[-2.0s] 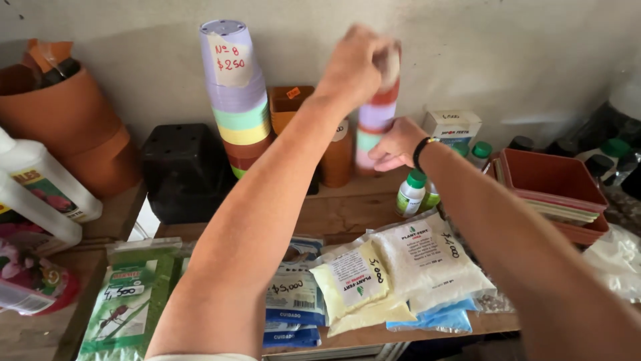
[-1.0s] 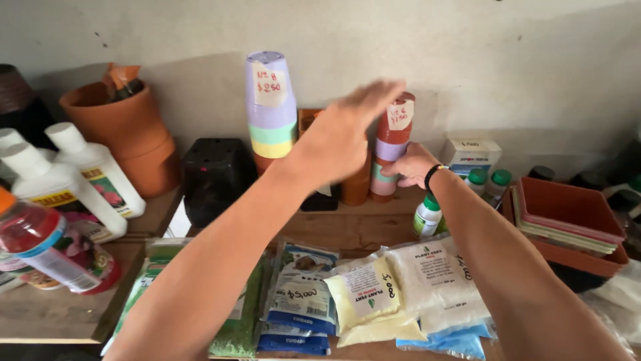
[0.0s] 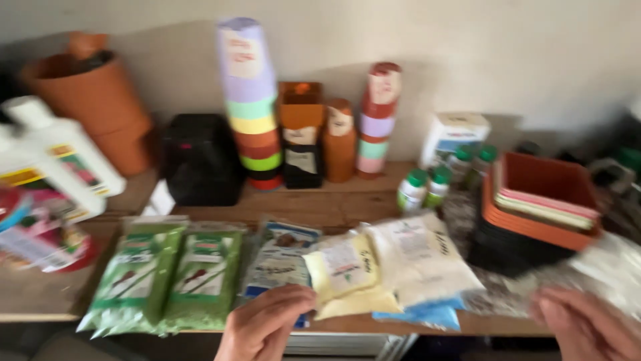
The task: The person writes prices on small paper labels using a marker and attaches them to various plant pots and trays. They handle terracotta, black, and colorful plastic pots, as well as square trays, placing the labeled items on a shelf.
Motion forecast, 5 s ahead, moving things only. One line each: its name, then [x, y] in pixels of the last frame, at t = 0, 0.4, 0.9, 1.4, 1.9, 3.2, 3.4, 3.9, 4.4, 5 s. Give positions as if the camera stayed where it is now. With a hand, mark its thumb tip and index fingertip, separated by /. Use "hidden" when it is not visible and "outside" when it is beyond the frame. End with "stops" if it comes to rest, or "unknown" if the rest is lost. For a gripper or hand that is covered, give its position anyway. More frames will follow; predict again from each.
stack of terracotta and black square pots: [531, 235] [531, 235] [547, 242] [606, 275] outside hidden hidden hidden hidden outside
stack of patterned square pots: [541, 204] [541, 204] [549, 207] [565, 229] outside hidden hidden hidden hidden hidden
owl-print square pot with red-brown interior: [545, 186] [545, 186] [553, 189] [571, 210] outside hidden hidden hidden hidden hidden
left hand: [299, 313]/[314, 304] [397, 333]/[419, 312] [521, 267]/[473, 204] [551, 291]/[495, 201] outside unknown
right hand: [548, 300]/[540, 296] [553, 282]/[638, 230] [499, 271]/[538, 212] [536, 286]/[622, 203] outside/[359, 289] unknown

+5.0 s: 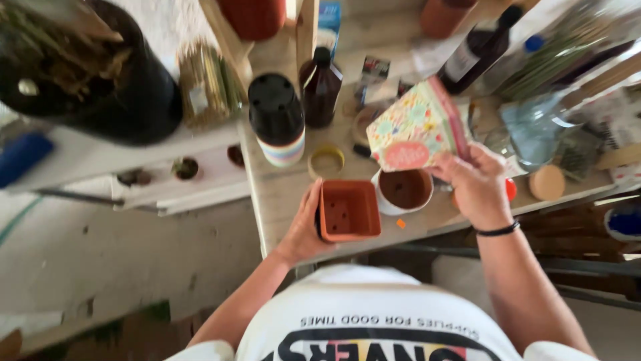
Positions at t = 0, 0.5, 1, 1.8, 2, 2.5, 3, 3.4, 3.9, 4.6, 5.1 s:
stack of terracotta and black square pots: [348, 211] [370, 169] [370, 169] [370, 169] [370, 169] [370, 169] [370, 169] [370, 169] [370, 169] [370, 169] hidden
stack of patterned square pots: [423, 128] [404, 141] [383, 151] [450, 127] [431, 136] [476, 107] [474, 129] [441, 142] [419, 167] [407, 175] [385, 173]
floral square pot with yellow interior: [409, 134] [411, 139] [387, 143] [359, 169] [361, 167] [417, 164] [447, 167] [486, 150] stops
owl-print square pot with red-brown interior: hidden hidden [399, 133] hidden hidden hidden hidden [472, 135] [429, 165] [425, 165] [455, 148]
left hand: [340, 248]/[320, 177] [329, 245]/[308, 179] [372, 202]/[342, 147] [336, 204]/[325, 162] [340, 204]/[327, 162] [387, 198]/[378, 156] [416, 214]/[408, 147] [441, 183]/[420, 112] [415, 194]/[396, 137] [413, 209]/[411, 146] [380, 206]/[382, 153]
right hand: [431, 150]/[438, 148] [436, 153]/[429, 150] [422, 163]/[416, 150] [481, 160]/[472, 145] [475, 168]/[472, 151] [499, 140]/[484, 121] [497, 154]/[492, 150] [471, 183]/[471, 178] [458, 188]/[456, 185] [448, 193]/[449, 199] [500, 169]/[499, 169]

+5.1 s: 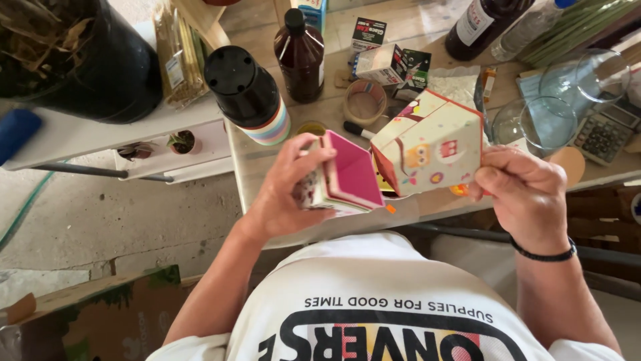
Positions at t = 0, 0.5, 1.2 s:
stack of patterned square pots: [339, 175] [329, 174] [325, 173]
owl-print square pot with red-brown interior: [429, 143] [448, 141] [431, 168]
left hand: [334, 211]/[332, 154] [327, 209]/[317, 153] [328, 206]/[312, 153]
right hand: [478, 173]/[477, 172] [464, 183]/[466, 188] [457, 202]/[450, 210]

